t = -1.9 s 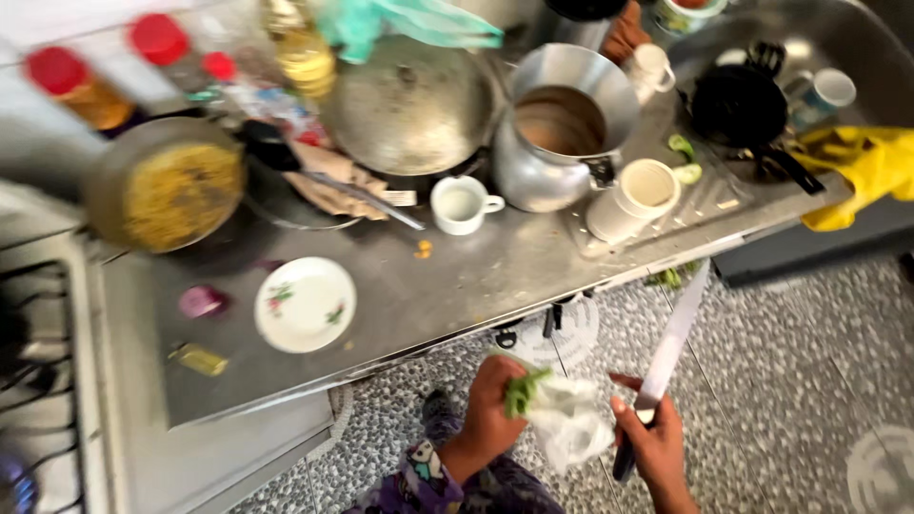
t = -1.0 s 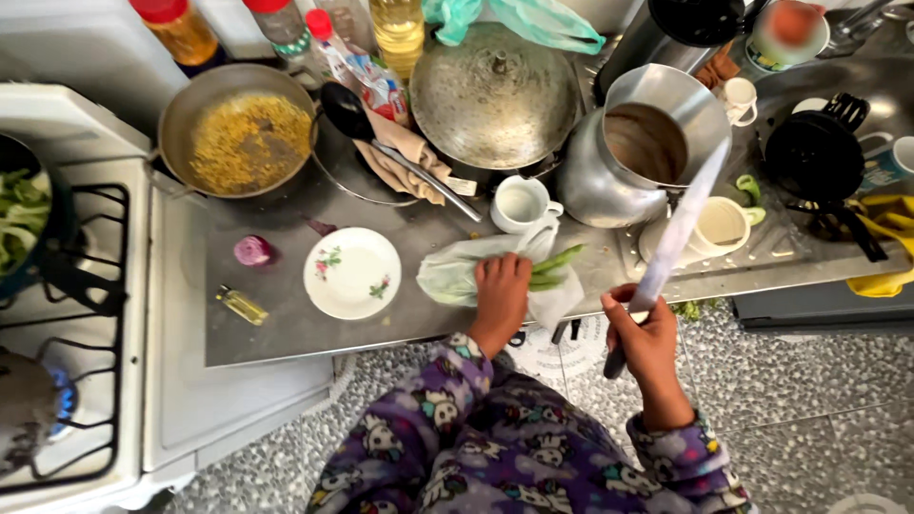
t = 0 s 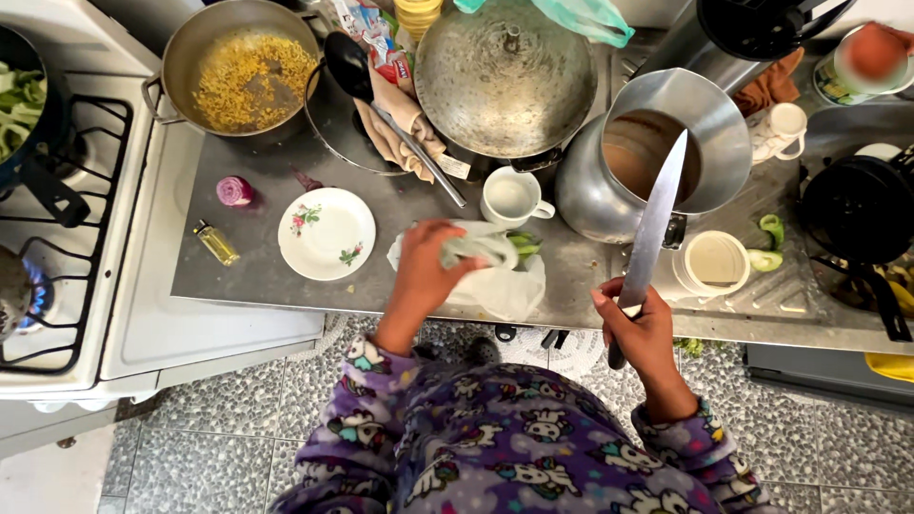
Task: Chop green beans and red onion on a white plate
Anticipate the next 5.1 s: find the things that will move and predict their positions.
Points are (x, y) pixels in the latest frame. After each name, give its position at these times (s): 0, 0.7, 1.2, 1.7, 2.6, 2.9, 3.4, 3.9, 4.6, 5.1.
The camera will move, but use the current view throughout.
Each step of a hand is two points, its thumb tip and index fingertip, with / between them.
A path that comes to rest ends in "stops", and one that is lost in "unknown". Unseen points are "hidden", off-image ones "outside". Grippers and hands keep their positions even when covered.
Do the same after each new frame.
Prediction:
large kitchen knife: (650, 243) (656, 267) (651, 266) (660, 261) (396, 165) (361, 171) (410, 230) (498, 240) (448, 231) (438, 227)
white plastic bag of green beans: (478, 268) (466, 271) (462, 258) stops
bunch of green beans: hidden (508, 246) (509, 253) (531, 203) (296, 193) (284, 187) (283, 187) (320, 223) (323, 220) (301, 220)
left hand: (484, 266)/(463, 236) (503, 274)/(491, 238) (503, 277)/(506, 243) (549, 218)/(541, 189) (259, 150)/(267, 150) (278, 139)/(285, 146) (310, 185)/(308, 185) (333, 235)/(341, 217) (327, 228)/(333, 198) (312, 210)/(320, 190)
right hand: (596, 297)/(604, 289) (605, 313)/(609, 309) (602, 313)/(606, 311) (605, 311)/(611, 306) (366, 247)/(377, 215) (339, 242)/(350, 214) (389, 278)/(412, 268) (484, 282)/(505, 279) (411, 270)/(424, 259) (399, 266)/(413, 258)

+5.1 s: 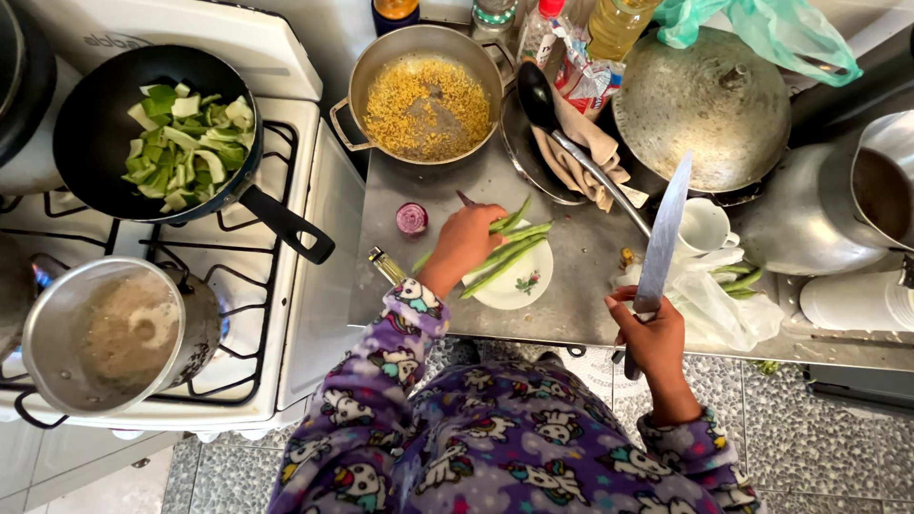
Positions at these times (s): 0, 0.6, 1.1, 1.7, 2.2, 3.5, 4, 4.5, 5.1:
large kitchen knife: (657, 263) (653, 264) (655, 265) (644, 261) (621, 266) (567, 290) (551, 281) (553, 279) (563, 283)
bunch of green beans: (488, 250) (490, 251) (496, 252) (492, 251) (493, 257) (472, 259) stops
left hand: (504, 241)/(508, 220) (529, 268)/(529, 251) (558, 280)/(549, 255) (505, 267)/(515, 245) (509, 246)/(513, 230) (512, 271)/(511, 239) (515, 264)/(513, 238) (516, 258)/(514, 238) (519, 253)/(514, 238)
right hand: (610, 300)/(620, 292) (606, 304)/(617, 297) (609, 304)/(618, 297) (606, 303)/(614, 293) (594, 308)/(603, 297) (580, 326)/(580, 306) (580, 337)/(564, 285) (594, 332)/(571, 286) (594, 322)/(574, 286)

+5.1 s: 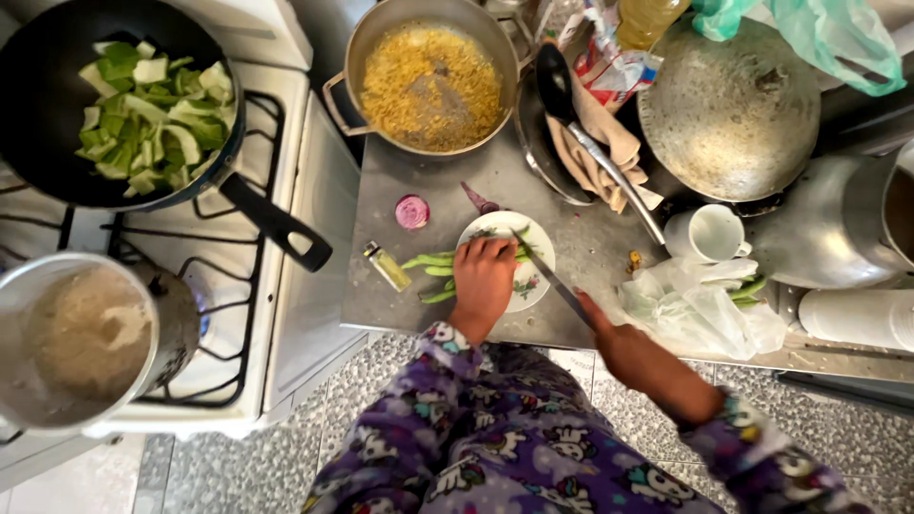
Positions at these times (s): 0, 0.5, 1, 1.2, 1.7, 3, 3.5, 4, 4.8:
large kitchen knife: (567, 294) (580, 302) (588, 305) (615, 335) (555, 290) (595, 321) (602, 323) (581, 312) (594, 308)
left hand: (520, 258)/(516, 242) (517, 250)/(517, 248) (520, 261)/(517, 249) (519, 265)/(515, 249) (516, 264)/(512, 249) (512, 260)/(510, 252) (516, 268)/(513, 251) (516, 270)/(512, 249) (516, 277)/(509, 247)
right hand: (598, 338)/(577, 298) (620, 344)/(600, 307) (623, 355)/(600, 313) (640, 372)/(642, 376) (573, 330)/(587, 332) (644, 369)/(642, 361) (632, 362)/(646, 366) (603, 348)/(615, 342) (623, 355)/(638, 348)

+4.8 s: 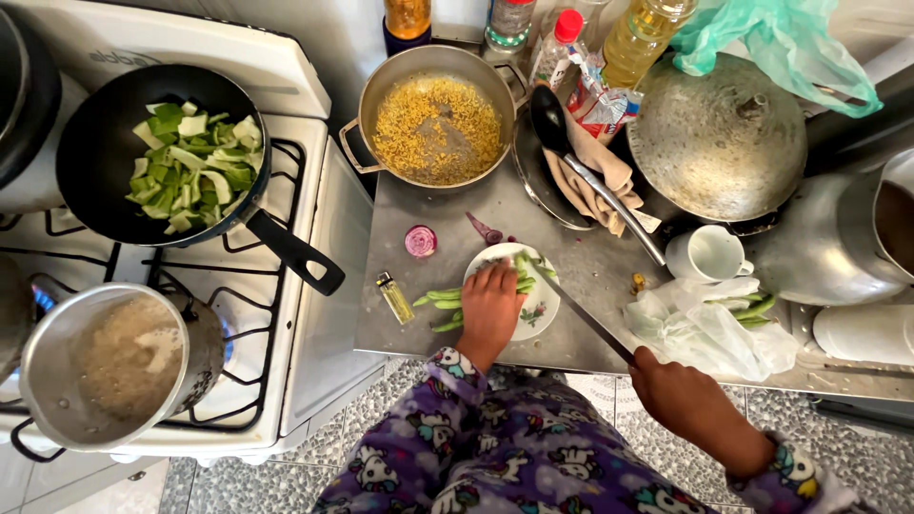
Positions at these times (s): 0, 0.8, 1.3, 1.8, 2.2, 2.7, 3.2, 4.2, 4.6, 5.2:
large kitchen knife: (600, 330) (612, 311) (646, 315) (636, 355) (641, 342) (596, 265) (536, 257) (538, 257) (580, 268) (598, 271)
bunch of green beans: (473, 296) (477, 291) (475, 294) (473, 293) (473, 287) (499, 272) (486, 278) (499, 296) stops
left hand: (523, 302)/(515, 273) (522, 303)/(520, 279) (521, 301)/(520, 279) (514, 310)/(509, 279) (510, 281)/(510, 266) (491, 236)/(488, 237) (478, 248)/(477, 246) (505, 285)/(503, 278) (517, 278)/(505, 277) (524, 296)/(510, 275)
right hand: (631, 377)/(646, 369) (651, 342)/(647, 330) (666, 345)/(679, 337) (661, 390)/(675, 386) (656, 378)/(669, 378) (545, 339)/(577, 302) (514, 322)/(531, 297) (542, 315)/(551, 296) (564, 327)/(583, 310) (580, 325)/(588, 306)

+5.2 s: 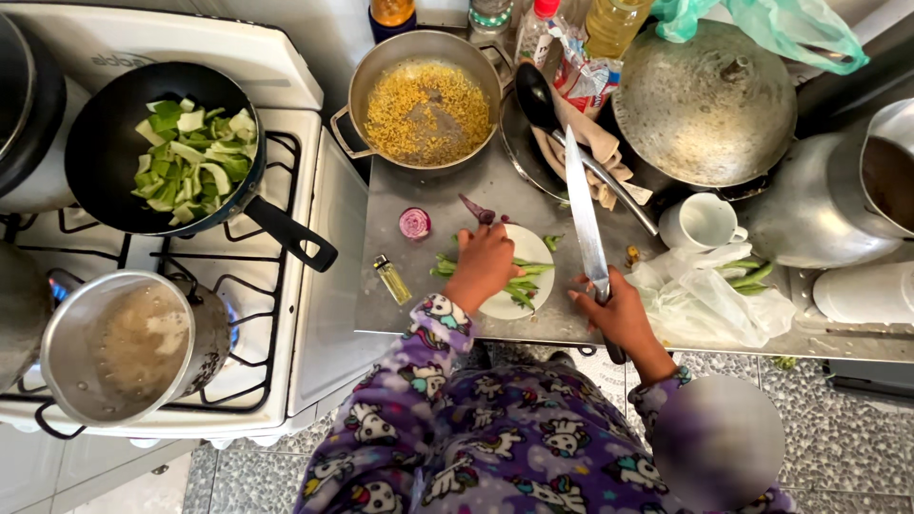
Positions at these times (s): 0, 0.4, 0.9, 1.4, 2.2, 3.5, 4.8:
large kitchen knife: (590, 243) (587, 242) (593, 240) (591, 247) (553, 287) (572, 301) (590, 307)
bunch of green beans: (494, 274) (486, 269) (487, 265) (485, 264) (469, 276) stops
left hand: (520, 273)/(505, 253) (504, 255)/(490, 253) (514, 271)/(514, 247) (515, 289)/(514, 253) (512, 270)/(490, 242) (509, 271)/(496, 243) (509, 260)/(498, 248)
right hand: (574, 296)/(581, 278) (571, 297)/(578, 281) (574, 293)/(583, 280) (577, 297)/(589, 294) (574, 330)/(584, 334) (608, 336)/(609, 331) (637, 348)/(642, 349)

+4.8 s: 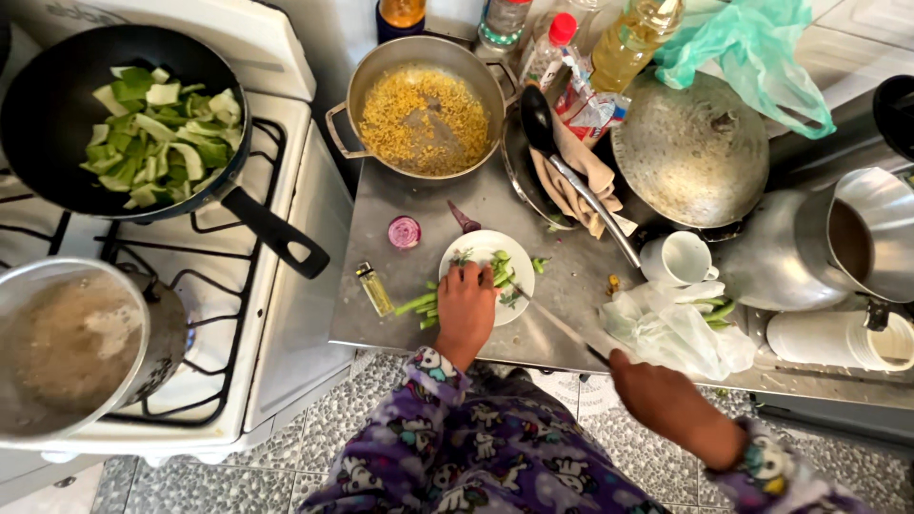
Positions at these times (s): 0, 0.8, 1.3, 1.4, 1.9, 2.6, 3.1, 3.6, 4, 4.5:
large kitchen knife: (574, 334) (581, 323) (568, 330) (571, 335) (574, 339) (577, 329) (575, 333) (580, 328) (594, 316) (576, 306)
left hand: (498, 280)/(486, 268) (497, 294)/(487, 269) (498, 293)/(485, 265) (497, 291)/(483, 261) (496, 291)/(481, 264) (497, 294)/(485, 271) (498, 296)/(485, 272) (496, 296)/(483, 273) (498, 297)/(485, 272) (503, 300)/(488, 269)
right hand: (619, 379)/(622, 379) (609, 348)/(613, 350) (591, 360)/(604, 360) (602, 374)/(612, 372) (610, 371)/(599, 347) (603, 360)/(612, 359) (599, 361)/(601, 360) (617, 360)/(615, 361) (621, 348)/(628, 350) (595, 342)/(602, 345)

